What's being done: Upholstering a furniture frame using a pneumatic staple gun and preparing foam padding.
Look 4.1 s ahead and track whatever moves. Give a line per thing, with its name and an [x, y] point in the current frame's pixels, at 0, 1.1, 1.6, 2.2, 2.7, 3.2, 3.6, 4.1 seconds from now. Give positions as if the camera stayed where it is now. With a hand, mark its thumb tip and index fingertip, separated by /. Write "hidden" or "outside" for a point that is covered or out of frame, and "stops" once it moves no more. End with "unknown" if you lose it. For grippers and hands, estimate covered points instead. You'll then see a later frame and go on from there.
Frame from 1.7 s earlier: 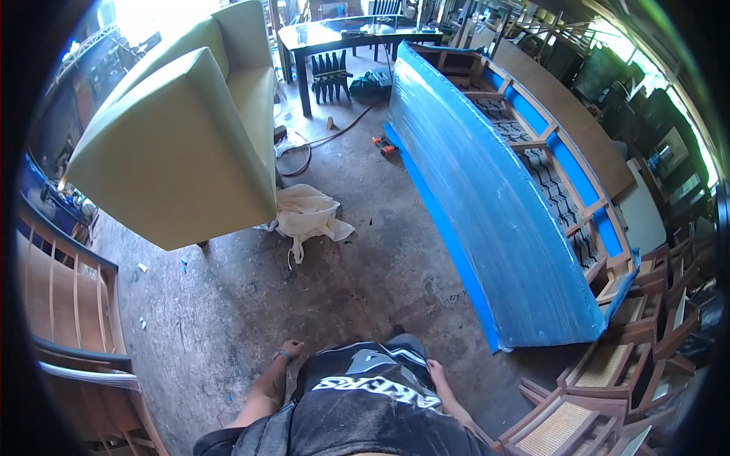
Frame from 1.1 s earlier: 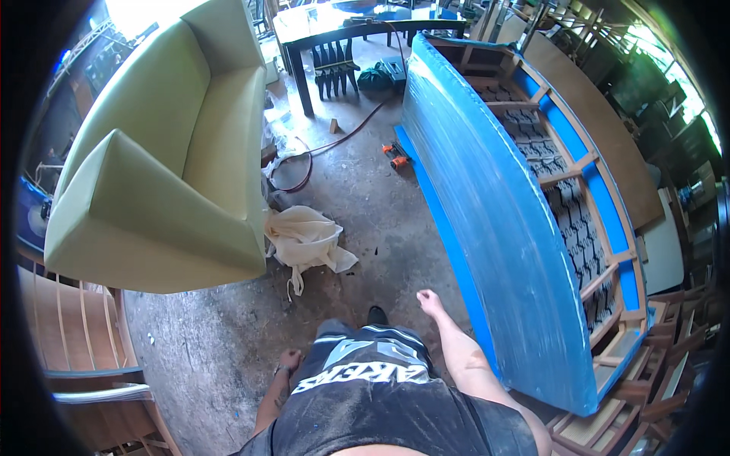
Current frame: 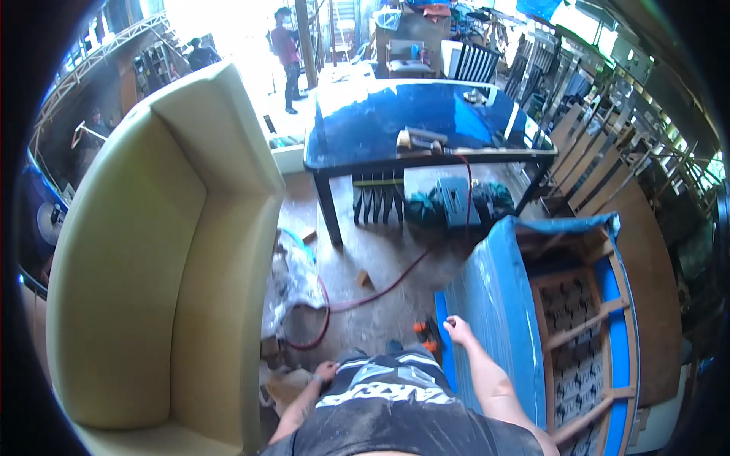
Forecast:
yellow pneumatic staple gun: [420, 141] [420, 148] [412, 118] [385, 123] [385, 130] [395, 121] [405, 107] [409, 132]
red air hose: [388, 288] [388, 288] [388, 288] [383, 192] [380, 193] [357, 187] [387, 169] [385, 168]
left hand: [340, 364]/[337, 366] [374, 271]/[370, 277] [405, 164]/[400, 162] [372, 165]/[369, 167] [371, 169]/[370, 174] [383, 155]/[383, 161] [365, 159]/[370, 166] [351, 167]/[352, 171]
right hand: [444, 324]/[448, 320] [426, 164]/[424, 157] [409, 132]/[410, 131] [378, 127]/[381, 128] [377, 134]/[381, 136] [387, 124]/[390, 125] [400, 109]/[401, 112] [407, 142]/[411, 138]

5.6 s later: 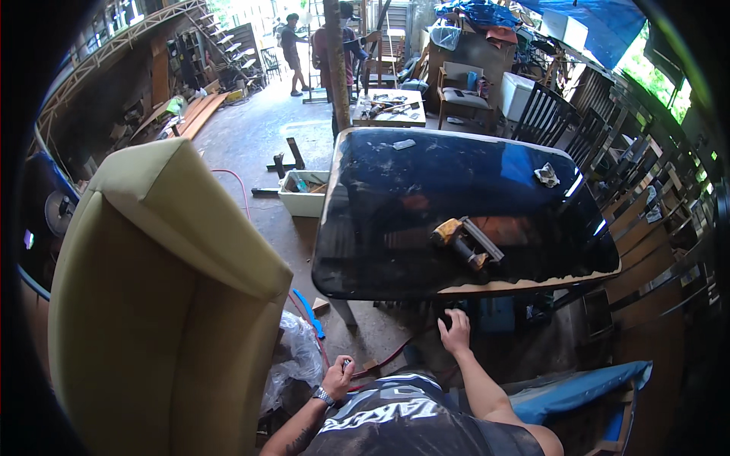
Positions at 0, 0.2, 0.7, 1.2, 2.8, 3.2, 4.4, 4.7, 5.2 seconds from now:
orange pneumatic nail gun: hidden hidden [426, 432] [426, 432] [481, 448] outside outside outside hidden
red air hose: [388, 358] [373, 362] [400, 368] [404, 411] [422, 392] [406, 433] outside [457, 412] [554, 423]
left hand: [352, 364]/[349, 361] [329, 366]/[326, 361] [357, 422]/[362, 413] [346, 444]/[344, 438] [401, 452]/[403, 444] outside outside outside [383, 433]/[390, 419]
right hand: [441, 322]/[448, 312] [427, 397]/[435, 392] [415, 443]/[419, 443] outside outside/[467, 454] outside outside outside unknown

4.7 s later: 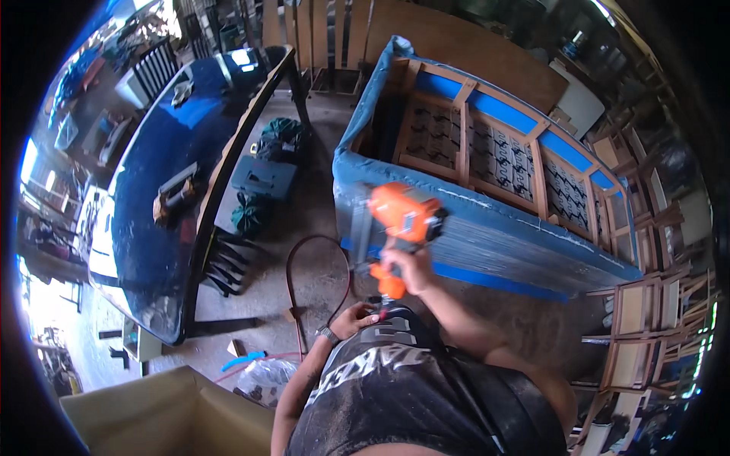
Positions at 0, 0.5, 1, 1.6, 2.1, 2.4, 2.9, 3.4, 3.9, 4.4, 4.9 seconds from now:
orange pneumatic nail gun: [396, 234] [597, 242] [529, 91] [409, 7] [372, 19] [408, 13] [416, 24] [384, 26] [372, 26] [366, 42] [354, 38]
red air hose: [314, 238] [353, 137] [339, 140] [348, 146] [365, 64] [372, 35] [380, 4] outside [395, 4] [384, 15] [382, 12]
left hand: [371, 315]/[369, 306] [323, 317]/[315, 306] [278, 262]/[274, 257] [177, 56]/[217, 41] outside outside outside [425, 14]/[427, 23] [441, 42]/[442, 45] [414, 57]/[414, 62] [419, 66]/[424, 68]
right hand: [390, 252]/[391, 243] [612, 235]/[610, 224] [519, 61]/[524, 68] outside/[407, 9] [379, 9]/[375, 24] [423, 10]/[410, 15] [426, 31]/[424, 37] [367, 35]/[373, 42] [358, 32]/[358, 36] [366, 46]/[364, 49] [356, 46]/[351, 48]

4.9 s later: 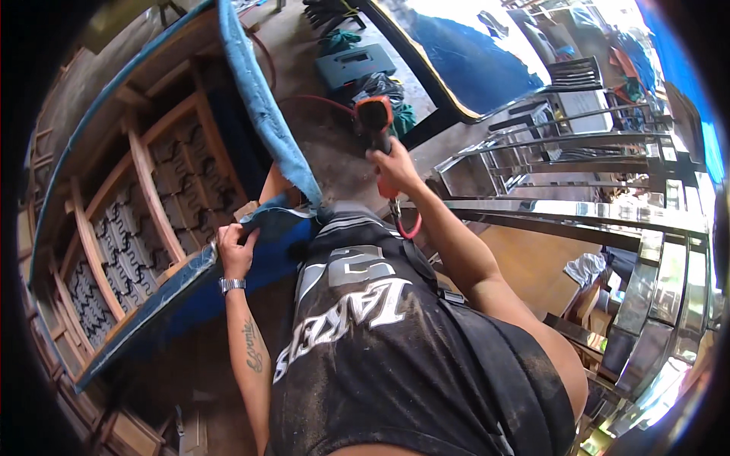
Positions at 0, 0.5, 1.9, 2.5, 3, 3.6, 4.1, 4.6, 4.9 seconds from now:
orange pneumatic nail gun: [378, 137] [483, 79] hidden hidden [450, 86] stops
red air hose: [408, 234] [435, 161] [432, 140] stops
left hand: [256, 231]/[244, 232] [275, 222]/[261, 214] [301, 206]/[290, 207] [311, 181]/[298, 173] [295, 185]/[280, 178] [293, 191]/[283, 187] [298, 184]/[289, 182] [295, 185]/[287, 180] [291, 189]/[282, 186]
right hand: [372, 152]/[378, 150] [472, 87]/[488, 93] [335, 174]/[329, 153] [311, 167]/[302, 167] [290, 172]/[287, 169] [294, 180]/[289, 178] [312, 188]/[306, 183] [305, 183]/[301, 176] [331, 128]/[328, 113]

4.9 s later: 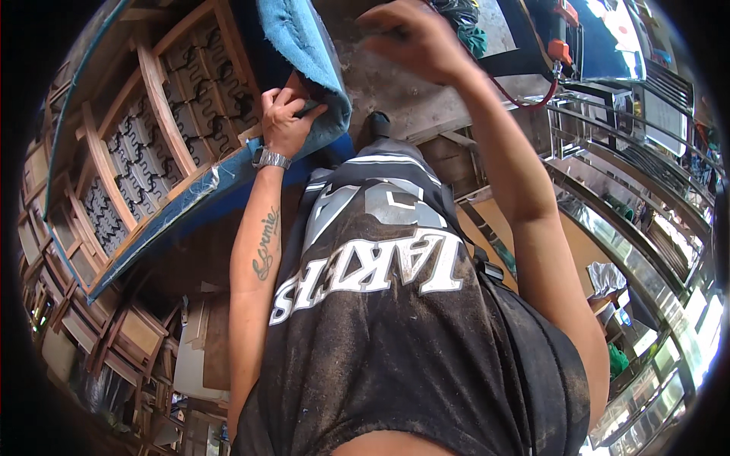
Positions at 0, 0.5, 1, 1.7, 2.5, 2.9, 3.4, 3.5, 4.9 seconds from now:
orange pneumatic nail gun: [562, 32] [562, 37] [577, 37] [389, 165] [357, 142] [394, 160] [367, 128] [385, 129] [601, 15]
red air hose: [519, 104] [499, 97] [499, 94] hidden hidden [467, 232] [459, 218] [443, 207] outside
left hand: [321, 109]/[310, 104] [322, 117]/[309, 111] [330, 112]/[318, 106] [343, 99]/[331, 93] [348, 96]/[337, 88] [239, 105]/[241, 99] [267, 144]/[250, 136] [286, 130]/[271, 121] [328, 26]/[319, 20]
right hand: [384, 46]/[384, 26] [547, 58]/[576, 57] [564, 37]/[593, 44] [398, 186]/[397, 170] [376, 164]/[384, 165] [400, 172]/[403, 160] [410, 138]/[409, 125] [424, 128]/[424, 122] [611, 35]/[603, 27]

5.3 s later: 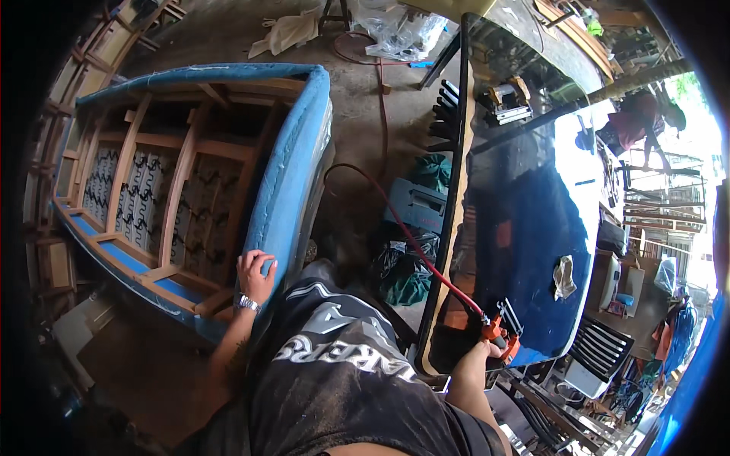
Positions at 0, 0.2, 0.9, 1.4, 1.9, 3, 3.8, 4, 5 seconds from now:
orange pneumatic nail gun: [502, 334] [506, 330] [523, 301] hidden hidden hidden hidden hidden hidden
red air hose: [405, 231] [398, 233] [383, 110] [383, 110] [383, 110] hidden hidden hidden hidden
left hand: [273, 265]/[270, 261] [274, 244]/[270, 238] [289, 139]/[285, 134] [363, 68]/[358, 66] [319, 90]/[314, 97] [236, 52]/[237, 59] [180, 18]/[179, 21] [189, 6]/[188, 11] outside
right hand: [515, 322]/[509, 320] [518, 324]/[512, 330] [451, 157]/[476, 150] [477, 148]/[494, 141] [487, 55]/[493, 53] outside outside outside outside

